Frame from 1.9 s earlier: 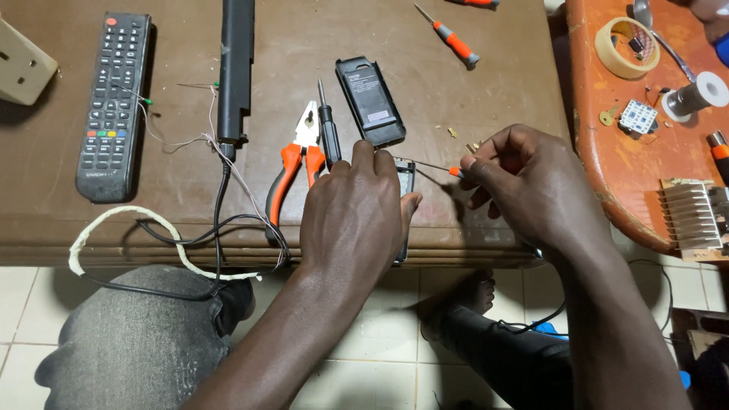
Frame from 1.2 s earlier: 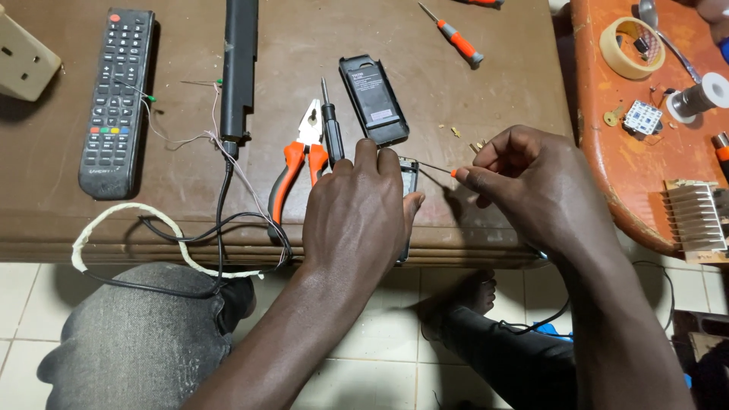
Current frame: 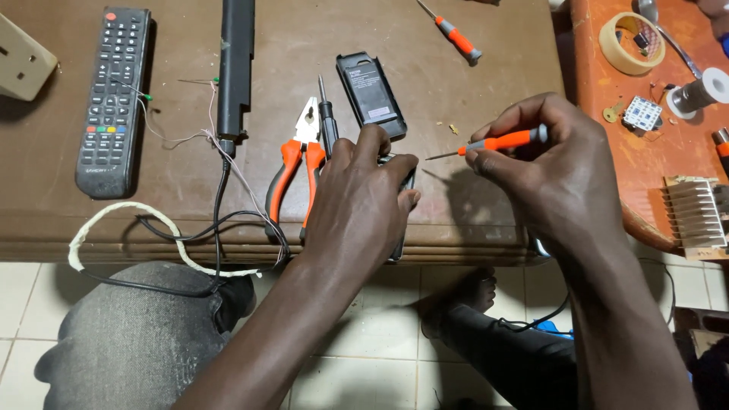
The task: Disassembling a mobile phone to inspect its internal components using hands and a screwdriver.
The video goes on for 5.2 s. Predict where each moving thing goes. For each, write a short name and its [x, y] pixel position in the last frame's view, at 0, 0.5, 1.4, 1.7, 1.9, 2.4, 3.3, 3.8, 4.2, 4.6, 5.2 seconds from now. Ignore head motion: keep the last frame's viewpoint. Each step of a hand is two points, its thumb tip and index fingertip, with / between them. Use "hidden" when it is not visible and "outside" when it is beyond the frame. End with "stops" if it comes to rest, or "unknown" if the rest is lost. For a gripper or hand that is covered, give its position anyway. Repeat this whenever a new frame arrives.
orange and grey precision screwdriver: [487, 145] [476, 136] [467, 143] [463, 140] [458, 141] [453, 136] [457, 135] [453, 135] [442, 140] [441, 138] [449, 135]
right hand: [468, 156]/[497, 139] [466, 139]/[488, 122] [460, 145]/[477, 130] [455, 142]/[472, 127] [450, 147]/[464, 123] [439, 136]/[451, 110] [419, 122]/[469, 129] [436, 140]/[452, 123] [421, 137]/[452, 131] [421, 138]/[456, 131] [435, 143]/[444, 123]

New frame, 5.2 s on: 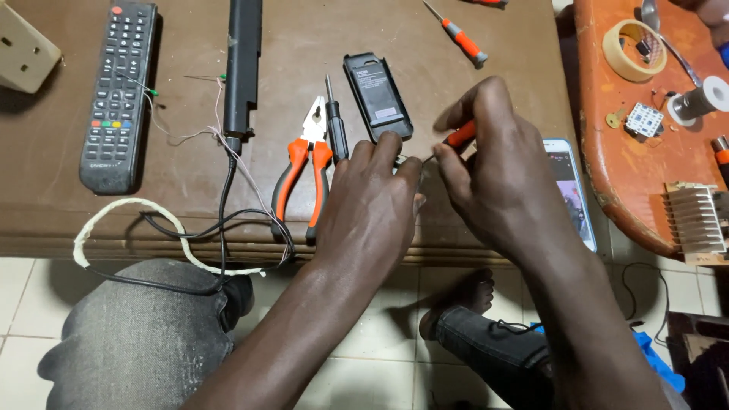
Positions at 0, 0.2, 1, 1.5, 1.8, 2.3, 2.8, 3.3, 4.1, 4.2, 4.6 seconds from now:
orange and grey precision screwdriver: [459, 137] [453, 136] [445, 132] [450, 130] [458, 128] [446, 132] [468, 134] [480, 127] hidden hidden hidden
left hand: [420, 202]/[412, 173] [421, 199]/[411, 174] [421, 201]/[412, 169] [421, 200]/[411, 175] [420, 201]/[411, 174] [421, 200]/[409, 180] [419, 201]/[407, 176] [405, 183]/[398, 164] [358, 151]/[348, 147] [357, 148]/[348, 148] [421, 214]/[396, 169]
right hand: [444, 145]/[455, 124] [421, 132]/[472, 128] [425, 138]/[467, 141] [431, 134]/[467, 128] [428, 135]/[473, 125] [435, 143]/[465, 124] [446, 136]/[479, 131] [484, 138]/[489, 134] [379, 130]/[382, 119] [384, 129]/[399, 135] [398, 130]/[397, 124]

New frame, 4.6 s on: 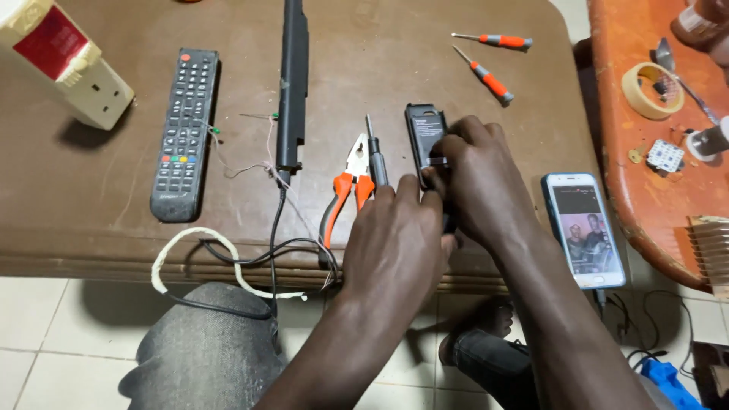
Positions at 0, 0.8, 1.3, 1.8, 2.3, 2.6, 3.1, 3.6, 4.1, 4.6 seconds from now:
small black mobile phone: [439, 222] [445, 225] [446, 214] [385, 170] [370, 147] [389, 146] [393, 170] [406, 180] [416, 183] [388, 184]
flat black phone battery: [429, 138] [445, 128] [458, 113] [499, 94] [513, 134] [505, 152] [494, 152] [448, 162] [430, 170] [389, 174]
left hand: [454, 243]/[431, 202] [443, 252]/[438, 208] [449, 237]/[435, 181] [395, 147]/[389, 129] [366, 120]/[362, 100] [353, 109]/[391, 86] [353, 129]/[380, 115] [375, 137]/[390, 116] [380, 141]/[407, 116] [396, 159]/[397, 144]
right hand: [432, 164]/[430, 159] [434, 167]/[417, 146] [457, 135]/[455, 130] [513, 111]/[506, 97] [503, 152]/[503, 136] [508, 170]/[506, 146] [535, 148]/[525, 148] [453, 197]/[454, 164] [424, 216]/[423, 176] [484, 168]/[475, 166]

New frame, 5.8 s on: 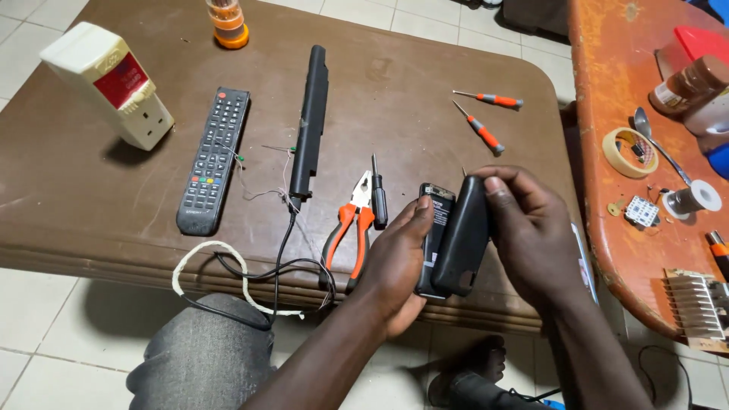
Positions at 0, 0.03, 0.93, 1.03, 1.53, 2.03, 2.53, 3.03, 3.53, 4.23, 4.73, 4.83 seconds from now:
small black mobile phone: [434, 240] [433, 240] [435, 242] [425, 230] [427, 225] [427, 195] [480, 205] [527, 191] outside [713, 214] stops
black phone back cover: [462, 236] [463, 237] [436, 240] [425, 227] [426, 224] [427, 195] [482, 205] [529, 191] outside [713, 214] stops
left hand: [429, 198]/[428, 194] [428, 198]/[428, 194] [433, 210]/[450, 196] [421, 199]/[438, 191] [404, 170]/[416, 169] [377, 160]/[391, 145] [479, 234]/[472, 219] [504, 247]/[488, 224] [484, 244]/[485, 254] [469, 247]/[471, 256] [463, 247]/[466, 256] [463, 248]/[466, 256]
right hand: [491, 182]/[472, 182] [489, 183]/[470, 183] [448, 193]/[452, 182] [443, 196]/[444, 195] [437, 216]/[433, 220] [428, 224]/[448, 194] [532, 184]/[527, 175] [575, 177]/[587, 208] outside outside outside outside

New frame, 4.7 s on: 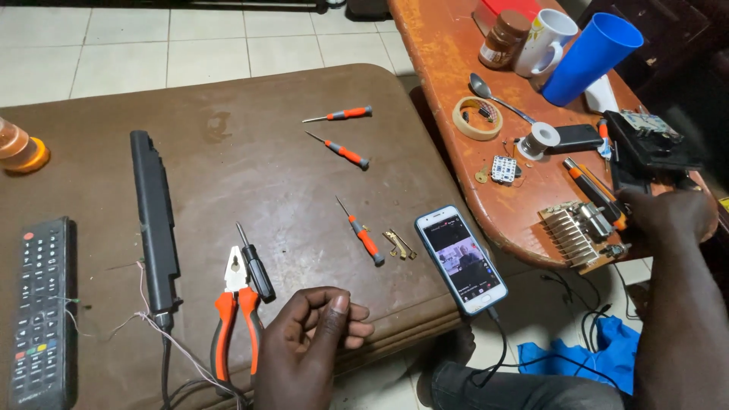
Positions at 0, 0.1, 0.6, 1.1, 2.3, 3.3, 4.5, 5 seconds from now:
backless black smartphone with cracked screen: hidden hidden hidden hidden [353, 307] [367, 328] [374, 337] [361, 325]
left hand: [341, 299]/[352, 301] [342, 299]/[353, 301] [342, 299]/[353, 301] [338, 299]/[347, 297] [333, 339]/[358, 309] [311, 306]/[391, 303] [322, 313]/[397, 294] [309, 303]/[382, 291]
right hand: [622, 194]/[637, 213] [620, 187]/[653, 206] [634, 172]/[682, 193] [673, 199]/[679, 162] [393, 241]/[383, 229] [396, 251]/[378, 240] [414, 250]/[388, 253] [402, 243]/[381, 235]

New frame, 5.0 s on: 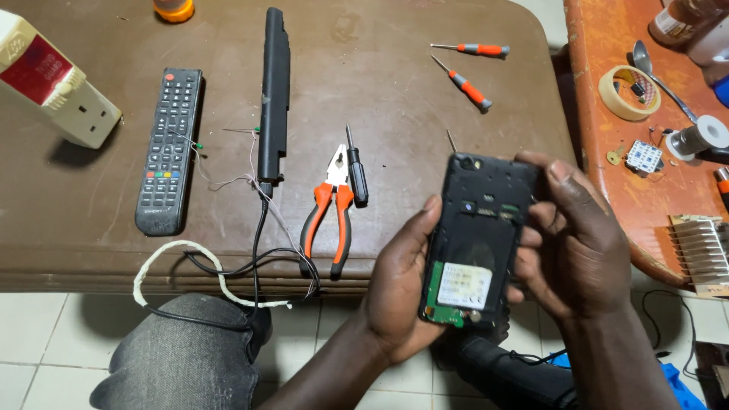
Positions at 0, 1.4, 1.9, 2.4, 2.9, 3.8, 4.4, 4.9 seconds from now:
backless black smartphone with cracked screen: [477, 241] [425, 212] [428, 217] [444, 220] [464, 231] [467, 221] [469, 220] [481, 215]
left hand: [437, 200]/[519, 212] [410, 182]/[424, 174] [414, 189]/[425, 158] [442, 202]/[432, 156] [469, 220]/[458, 170] [471, 239]/[453, 180] [477, 241]/[459, 178] [461, 214]/[445, 164]
right hand: [555, 171]/[524, 161] [436, 241]/[434, 224] [440, 237]/[438, 230] [457, 216]/[457, 219] [486, 200]/[483, 191] [494, 205]/[488, 180] [502, 208]/[491, 193] [529, 187]/[528, 171]

